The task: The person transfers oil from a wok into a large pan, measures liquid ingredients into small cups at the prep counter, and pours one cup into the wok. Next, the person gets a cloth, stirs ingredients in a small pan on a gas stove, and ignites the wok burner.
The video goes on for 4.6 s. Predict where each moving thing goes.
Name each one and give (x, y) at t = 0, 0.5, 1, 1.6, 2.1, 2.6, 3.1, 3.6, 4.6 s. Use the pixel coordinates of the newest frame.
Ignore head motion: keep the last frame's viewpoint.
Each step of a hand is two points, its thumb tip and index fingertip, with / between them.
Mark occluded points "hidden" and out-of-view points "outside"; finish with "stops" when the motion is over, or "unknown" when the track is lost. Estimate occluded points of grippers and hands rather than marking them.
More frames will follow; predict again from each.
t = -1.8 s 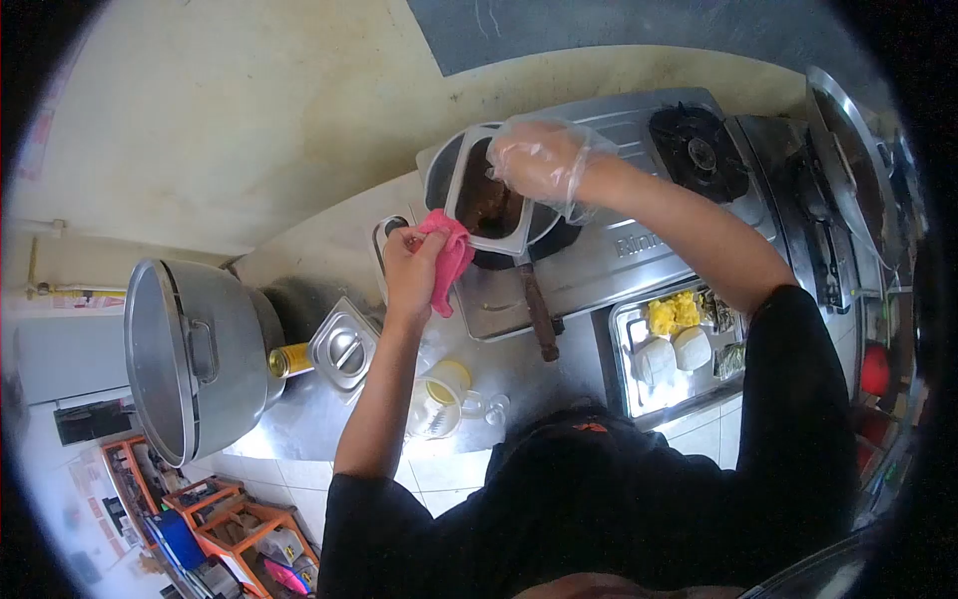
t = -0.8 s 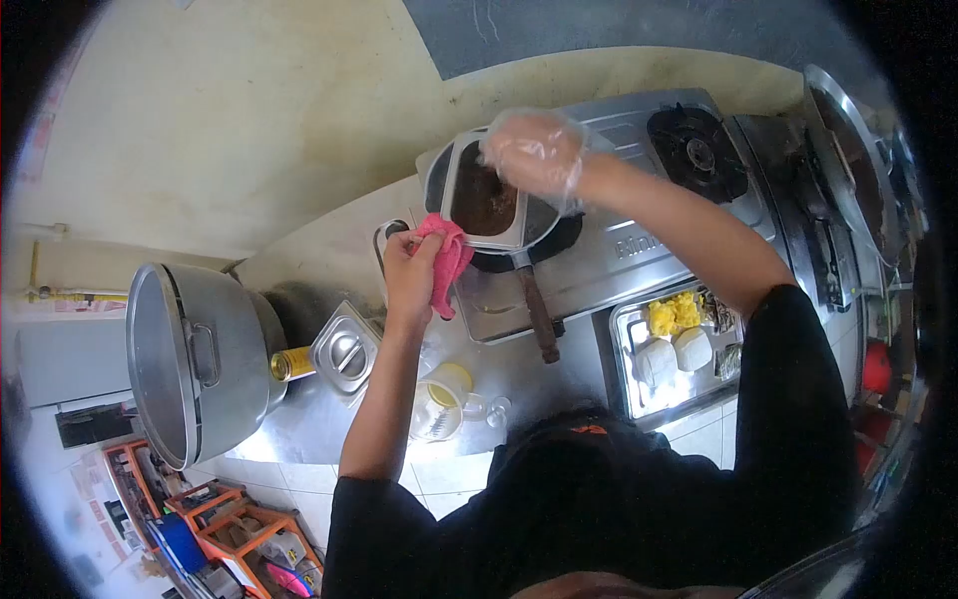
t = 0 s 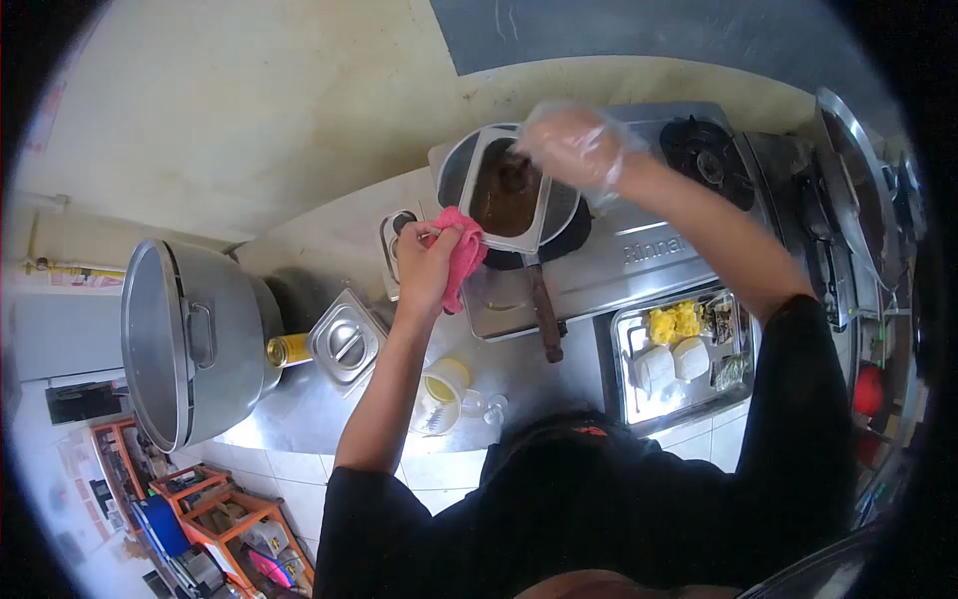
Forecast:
pink cloth: (461, 252) (461, 253) (461, 250) (460, 251) (462, 251) (458, 253) (451, 256) (455, 268) (823, 377)
small dark-handled ladle: (518, 166) (510, 188) (511, 174) (512, 158) (511, 195) (519, 143) (532, 135) stops
black gas stove knob: (561, 328) (561, 328) (561, 328) (561, 328) (561, 328) (561, 328) (561, 328) (567, 338) (812, 475)
left hand: (454, 226)/(440, 226) (453, 227)/(439, 227) (455, 227)/(442, 227) (453, 228)/(440, 226) (454, 227)/(441, 229) (462, 222)/(451, 221) (462, 226)/(460, 226) (463, 235)/(456, 231) (844, 394)/(843, 379)
right hand: (529, 162)/(532, 160) (535, 166)/(531, 163) (533, 169)/(528, 164) (536, 132)/(533, 132) (526, 165)/(525, 160) (549, 135)/(551, 120) (567, 338)/(565, 344) (559, 330)/(554, 338) (816, 464)/(807, 460)

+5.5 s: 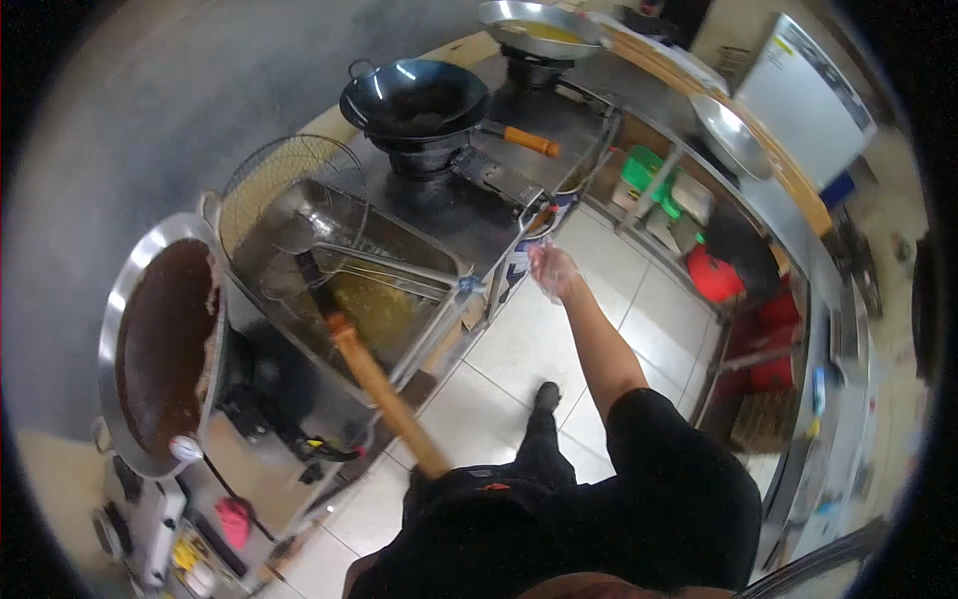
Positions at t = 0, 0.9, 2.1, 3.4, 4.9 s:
left hand: (393, 524)/(392, 518) (539, 481)/(537, 482) (503, 495)/(500, 497) (582, 404)/(580, 398) (528, 207)/(539, 212)
right hand: (548, 238)/(533, 248) (533, 204)/(534, 211) (536, 203)/(530, 210) (524, 131)/(515, 147) (531, 133)/(516, 145)

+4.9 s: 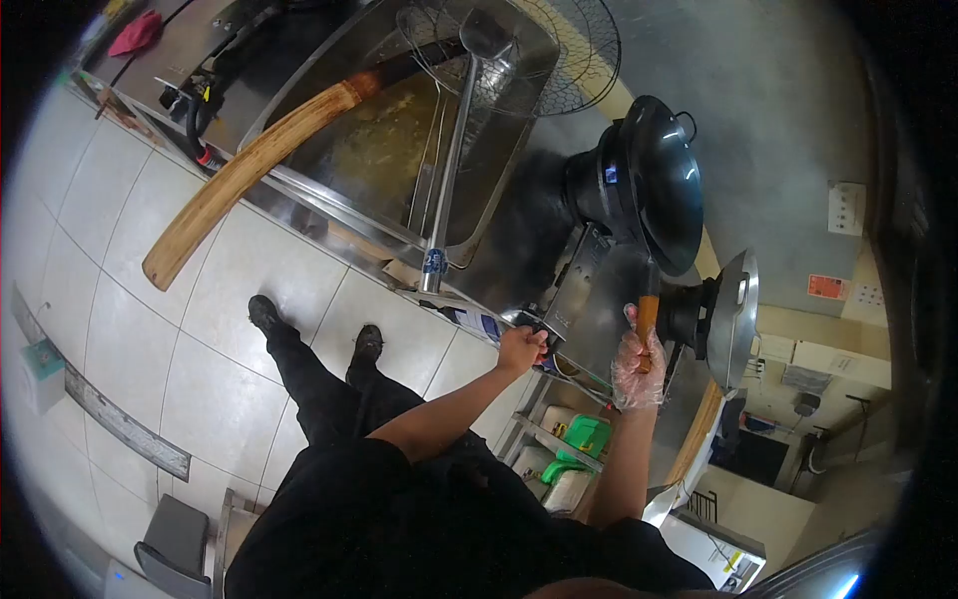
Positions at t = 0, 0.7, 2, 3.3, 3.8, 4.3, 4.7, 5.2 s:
pink cloth: (136, 33) (136, 33) (136, 33) (113, 36) hidden hidden hidden hidden
black wok with wooden handle: (663, 186) (671, 183) (687, 203) hidden hidden hidden hidden hidden
wok burner ignition knob: (531, 331) (554, 341) (598, 377) hidden hidden hidden hidden hidden
left hand: (545, 331)/(540, 345) (551, 344)/(536, 347) (326, 373)/(315, 371) unknown
right hand: (656, 334)/(635, 314) (627, 304)/(622, 296) (692, 341)/(673, 337) (114, 36)/(127, 12) unknown

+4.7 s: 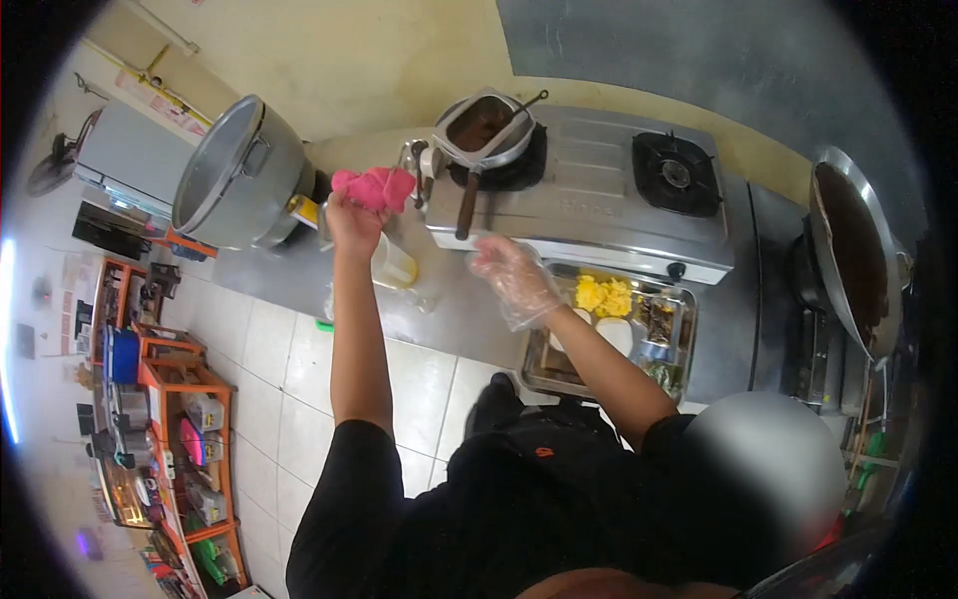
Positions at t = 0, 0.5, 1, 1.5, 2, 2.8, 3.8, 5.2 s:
pink cloth: (376, 187) (404, 140) (431, 141) (440, 138) (430, 138) (430, 118) (911, 258) hidden
rectangular steel sauce container: (482, 127) (482, 127) (483, 125) (485, 124) (477, 121) (462, 75) hidden (915, 384)
small dark-handled ladle: (518, 112) (518, 112) (518, 112) (518, 112) (513, 102) (495, 44) hidden hidden
left hand: (349, 182)/(361, 173) (402, 133)/(394, 131) (429, 132)/(432, 132) (444, 130)/(444, 134) (430, 126)/(433, 127) (421, 95)/(431, 85) unknown
right hand: (474, 270)/(476, 246) (492, 265)/(495, 263) (507, 219)/(510, 220) (528, 206)/(528, 206) (544, 217)/(545, 219) (637, 378)/(634, 371) (806, 545)/(804, 540) unknown

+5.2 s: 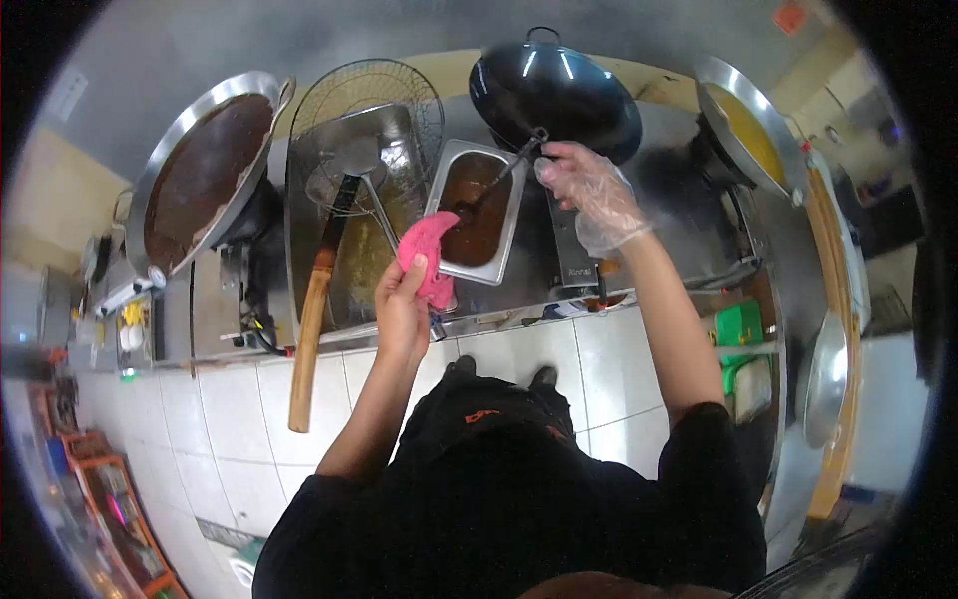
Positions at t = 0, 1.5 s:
pink cloth: (428, 255) (513, 287)
rectangular steel sauce container: (474, 211) (526, 245)
small dark-handled ladle: (503, 174) (548, 225)
left hand: (418, 254)/(426, 244) (514, 288)/(514, 282)
right hand: (548, 171)/(548, 158) (644, 201)/(636, 194)

